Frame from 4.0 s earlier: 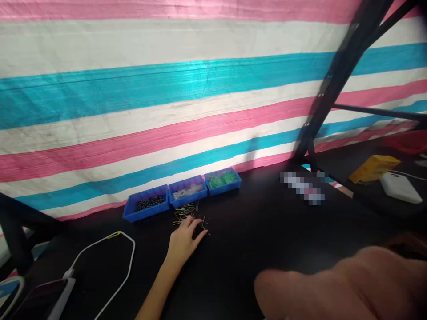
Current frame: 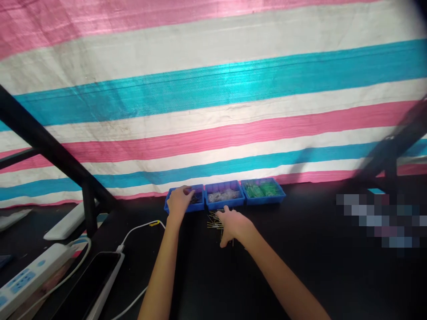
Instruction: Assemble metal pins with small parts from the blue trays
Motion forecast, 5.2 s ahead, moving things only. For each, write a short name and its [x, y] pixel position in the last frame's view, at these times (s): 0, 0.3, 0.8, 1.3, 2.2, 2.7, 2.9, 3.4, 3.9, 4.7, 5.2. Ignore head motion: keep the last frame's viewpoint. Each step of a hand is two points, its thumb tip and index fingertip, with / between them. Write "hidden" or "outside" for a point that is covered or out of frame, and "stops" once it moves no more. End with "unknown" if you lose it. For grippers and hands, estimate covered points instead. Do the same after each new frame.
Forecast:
thin metal pin: hidden hidden hidden hidden [224, 209] [225, 186] [223, 193] [220, 194] [219, 188] [211, 190] [216, 186]
left hand: [195, 190]/[192, 188] [208, 193]/[206, 191] [220, 194]/[220, 193] [222, 194]/[218, 194] [211, 201]/[211, 204] [223, 203]/[221, 205] [229, 205]/[228, 201] [227, 197]/[224, 197] [214, 192]/[216, 190] [213, 192]/[213, 189] [220, 194]/[218, 191]
right hand: [227, 253]/[218, 215] [225, 248]/[218, 212] [219, 225]/[219, 210] [221, 218]/[221, 213] [226, 207]/[227, 209] [226, 189]/[223, 187] [227, 197]/[224, 193] [227, 201]/[223, 195] [224, 189]/[221, 187] [217, 193]/[214, 192] [218, 186]/[218, 184]

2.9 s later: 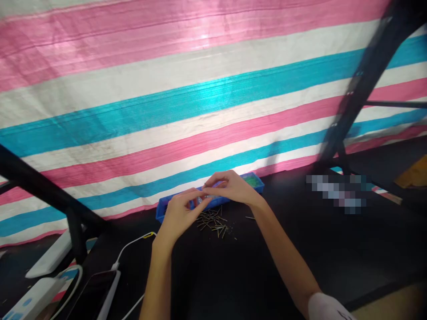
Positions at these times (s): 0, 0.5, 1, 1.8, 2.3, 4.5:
thin metal pin: [204, 190] [200, 190] [197, 186] [192, 188] [198, 186] hidden
left hand: [210, 199]/[210, 197] [207, 193]/[205, 194] [194, 190]/[196, 188] [193, 190]/[193, 188] [201, 191]/[200, 190] [188, 186]/[189, 183]
right hand: [205, 192]/[204, 189] [204, 194]/[202, 191] [200, 185]/[199, 185] [197, 190]/[195, 190] [198, 185]/[199, 184] unknown

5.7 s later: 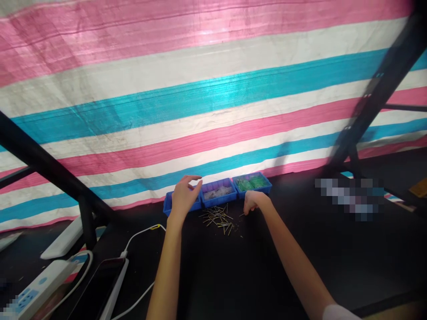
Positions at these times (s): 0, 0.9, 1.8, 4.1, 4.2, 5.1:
thin metal pin: [243, 214] [221, 191] [216, 183] hidden hidden hidden
left hand: [202, 182]/[202, 179] [222, 194]/[219, 193] [217, 187]/[217, 186] [194, 178]/[192, 177] [197, 179]/[195, 178] [221, 187]/[217, 187]
right hand: [247, 216]/[247, 213] [223, 196]/[224, 195] [215, 180]/[214, 183] unknown

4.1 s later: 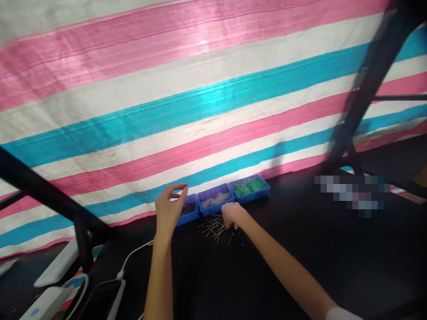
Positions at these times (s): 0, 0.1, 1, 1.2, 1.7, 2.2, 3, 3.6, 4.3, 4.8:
left hand: [187, 188]/[186, 187] [191, 189]/[189, 188] [213, 197]/[211, 196] [215, 199]/[213, 199] [205, 192]/[205, 193] [204, 190]/[204, 188] [204, 196]/[206, 194] [182, 205]/[181, 201] [147, 254]/[112, 263] [192, 252]/[182, 238]

